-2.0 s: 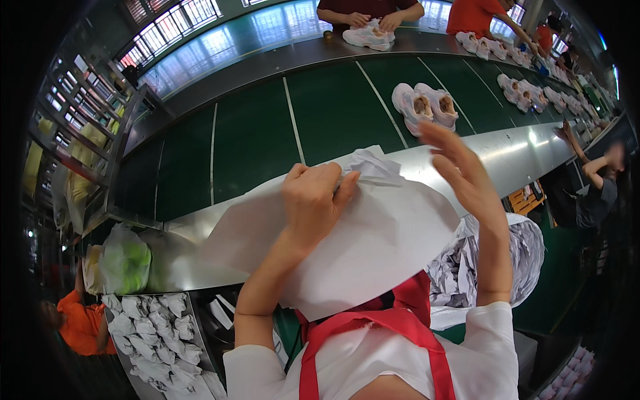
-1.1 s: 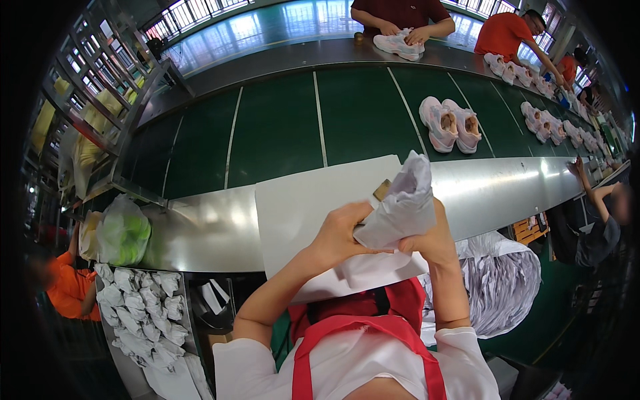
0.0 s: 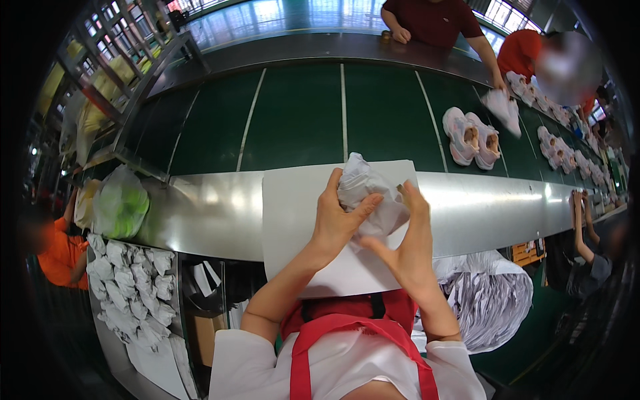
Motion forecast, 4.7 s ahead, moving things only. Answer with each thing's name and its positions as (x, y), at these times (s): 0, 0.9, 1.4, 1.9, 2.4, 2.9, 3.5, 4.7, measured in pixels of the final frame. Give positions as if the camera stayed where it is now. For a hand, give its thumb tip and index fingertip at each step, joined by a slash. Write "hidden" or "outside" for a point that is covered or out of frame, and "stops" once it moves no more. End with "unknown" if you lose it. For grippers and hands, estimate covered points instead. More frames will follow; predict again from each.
white paper sheet wrapped around stuffing: (370, 198) (380, 207) (219, 171) (146, 215) stops
white paper sheet wrapped around stuffing: (310, 230) (310, 230) (310, 230) (310, 230) (336, 228) (333, 256) (316, 252) (307, 252)
left hand: (382, 201)/(364, 174) (387, 187)/(372, 172) (228, 196)/(207, 184) (155, 196)/(138, 188) (370, 222)/(381, 209) (349, 215)/(348, 218) (345, 213)/(344, 214) (413, 264)/(411, 255)
right hand: (366, 238)/(404, 189) (372, 236)/(392, 207) (390, 219)/(397, 192) (398, 211)/(406, 187) (395, 219)/(398, 213) (407, 209)/(417, 199) (427, 264)/(428, 268) (454, 260)/(457, 251)

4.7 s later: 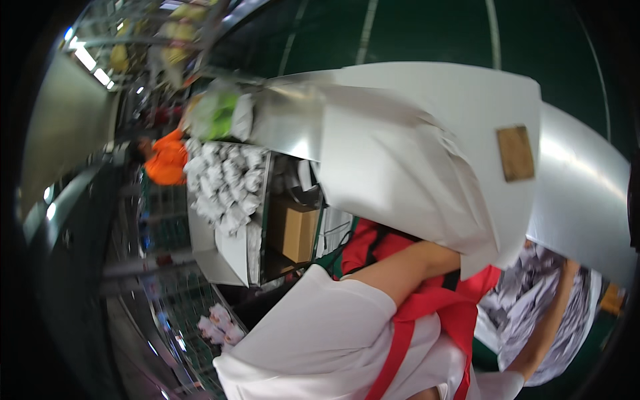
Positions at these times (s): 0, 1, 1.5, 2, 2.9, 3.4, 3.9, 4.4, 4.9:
white paper sheet wrapped around stuffing: (400, 170) (400, 170) (400, 170) (396, 174) (422, 233) (436, 219) (424, 202) (412, 230) (412, 208)
crumpled lilac tissue paper: hidden hidden hidden (546, 241) (546, 272) (537, 226) (529, 224) (510, 217) (475, 208)
left hand: (523, 229)/(525, 216) (527, 243)/(529, 230) (446, 386)/(471, 378) (432, 138)/(447, 127) (499, 258)/(533, 231) (502, 197)/(495, 197) (480, 151)/(471, 155) (486, 201)/(485, 204) (466, 165)/(449, 159)
right hand: (565, 248)/(572, 238) (566, 247)/(573, 239) (560, 259)/(577, 258) (541, 238)/(542, 248) (546, 263)/(591, 250) (549, 267)/(571, 236) (567, 255)/(567, 241) (503, 235)/(508, 209) (439, 255)/(450, 221)

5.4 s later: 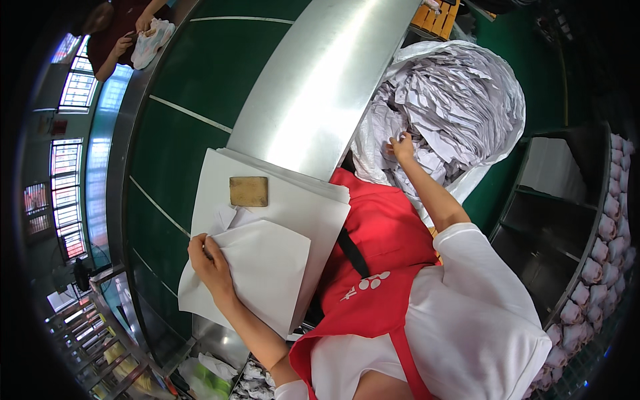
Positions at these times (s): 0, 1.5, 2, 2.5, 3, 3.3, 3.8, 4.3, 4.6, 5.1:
white paper sheet wrapped around stuffing: (255, 272) (232, 334) (230, 276) (234, 294) (220, 271) (213, 268) (219, 253) (203, 237) (191, 280) (217, 350)
crumpled lilac tissue paper: (235, 218) (190, 302) hidden hidden hidden hidden hidden hidden hidden hidden
left hand: (207, 239)/(206, 239) (189, 309)/(154, 305) (247, 287)/(193, 266) (197, 291)/(204, 249) (192, 273)/(213, 249) (211, 277)/(199, 257) (187, 257)/(183, 243) (191, 256)/(186, 242) (210, 283)/(182, 290) (222, 344)/(216, 355)
right hand: (390, 138)/(400, 132) (252, 324)/(183, 266) (231, 283)/(206, 244) (239, 300)/(220, 310) (248, 305)/(211, 279) (243, 286)/(196, 249) (249, 280)/(219, 243) (235, 257)/(214, 231) (256, 273)/(218, 258) (268, 184)/(243, 166)

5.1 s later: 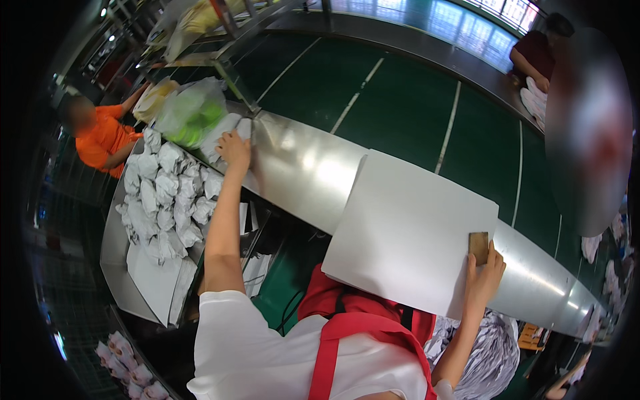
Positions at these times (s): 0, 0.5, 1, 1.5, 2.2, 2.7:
white paper sheet: (410, 230) (428, 233) (440, 273) (425, 273) (432, 283) (447, 303)
small brown block: (478, 248) (485, 240) (471, 229) (469, 235) stops
crumpled lilac tissue paper: hidden hidden hidden (451, 315) (467, 327) (472, 262)
left hand: (249, 142)/(235, 131) (444, 240)/(454, 239) (433, 227)/(435, 228) (427, 218)/(422, 219) (433, 220)/(434, 223) (455, 250)/(465, 241)
right hand: (474, 257)/(492, 241) (481, 247)/(486, 240) (472, 233)/(485, 225) (448, 315)/(452, 316) (473, 337)/(473, 335) (485, 306)/(502, 287)

